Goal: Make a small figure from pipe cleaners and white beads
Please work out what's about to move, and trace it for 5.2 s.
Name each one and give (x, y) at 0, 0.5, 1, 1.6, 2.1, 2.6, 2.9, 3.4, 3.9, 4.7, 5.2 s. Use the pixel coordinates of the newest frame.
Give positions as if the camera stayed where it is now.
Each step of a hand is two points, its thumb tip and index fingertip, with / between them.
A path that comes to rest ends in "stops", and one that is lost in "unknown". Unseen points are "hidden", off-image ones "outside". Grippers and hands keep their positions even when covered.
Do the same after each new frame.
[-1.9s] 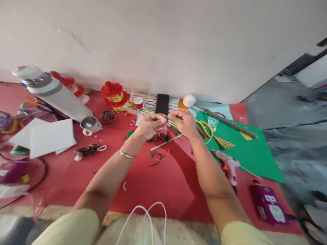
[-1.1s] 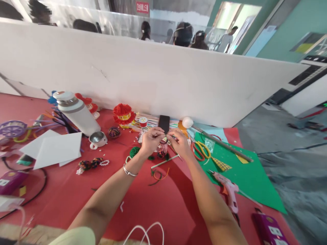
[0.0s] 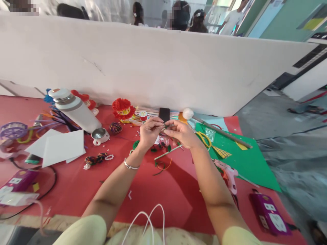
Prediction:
green pipe cleaner figure with white beads: (165, 128) (168, 130) stops
left hand: (165, 126)/(165, 127) (166, 128)/(166, 128) (169, 130)/(168, 131) (167, 129)/(169, 130) (167, 130)/(168, 131) (162, 130)/(167, 130) (165, 132)/(167, 135) (164, 131)/(167, 134) (165, 131)/(168, 132) (164, 128)/(164, 131) (166, 129)/(169, 129)
right hand: (164, 132)/(164, 126) (170, 126)/(169, 129) (170, 128)/(170, 130) (169, 128)/(169, 130) (170, 130)/(168, 132) (168, 130)/(166, 130) (168, 132)/(167, 135) (169, 132)/(167, 135) (170, 130)/(169, 133) stops

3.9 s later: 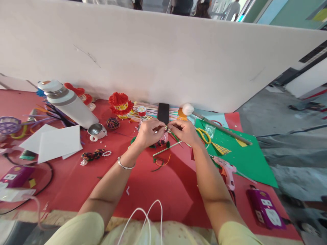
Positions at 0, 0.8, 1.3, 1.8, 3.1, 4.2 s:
left hand: (163, 127)/(167, 128) (162, 124)/(163, 127) (165, 125)/(168, 125) (163, 125)/(167, 128) (165, 121)/(164, 118) (164, 122)/(164, 125)

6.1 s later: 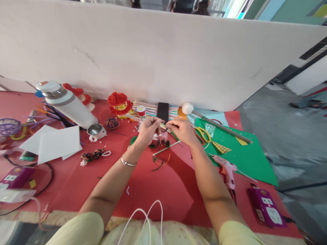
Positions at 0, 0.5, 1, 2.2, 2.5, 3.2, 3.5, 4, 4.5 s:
left hand: (163, 119)/(162, 123) (165, 126)/(165, 128) (163, 124)/(163, 122) (165, 124)/(164, 120) (166, 124)/(163, 120) (164, 123)/(163, 118) stops

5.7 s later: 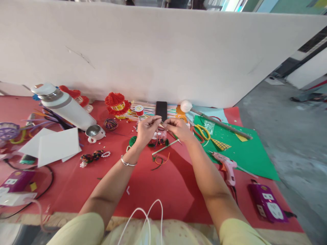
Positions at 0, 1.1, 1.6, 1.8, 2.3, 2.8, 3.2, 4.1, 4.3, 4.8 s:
left hand: (161, 120)/(161, 118) (164, 123)/(162, 127) (162, 123)/(162, 124) (162, 123)/(162, 125) (163, 124)/(162, 126) (161, 122)/(161, 124) (161, 122)/(161, 124) unknown

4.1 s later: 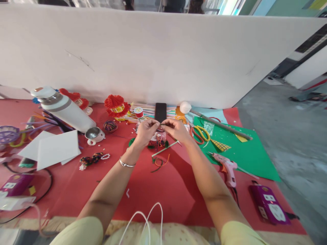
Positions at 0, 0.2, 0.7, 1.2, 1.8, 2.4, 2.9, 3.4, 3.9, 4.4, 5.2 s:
right hand: (161, 126)/(160, 126) (161, 126)/(162, 127) (162, 127)/(162, 128) (162, 126)/(160, 126) (165, 126)/(163, 127) (164, 128)/(162, 129) (163, 128)/(162, 127) (161, 127)/(160, 127) (164, 124)/(163, 126) (164, 123)/(163, 126) (165, 121)/(170, 130)

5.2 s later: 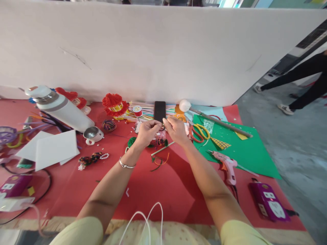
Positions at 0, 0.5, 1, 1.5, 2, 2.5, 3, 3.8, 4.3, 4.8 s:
right hand: (164, 119)/(169, 128) (163, 119)/(171, 129) (164, 118)/(170, 129) (163, 121)/(164, 125) (163, 119)/(165, 126) (164, 119)/(169, 128) (162, 120)/(170, 130) (165, 124)/(165, 121) (163, 121)/(165, 124) (162, 122)/(165, 125)

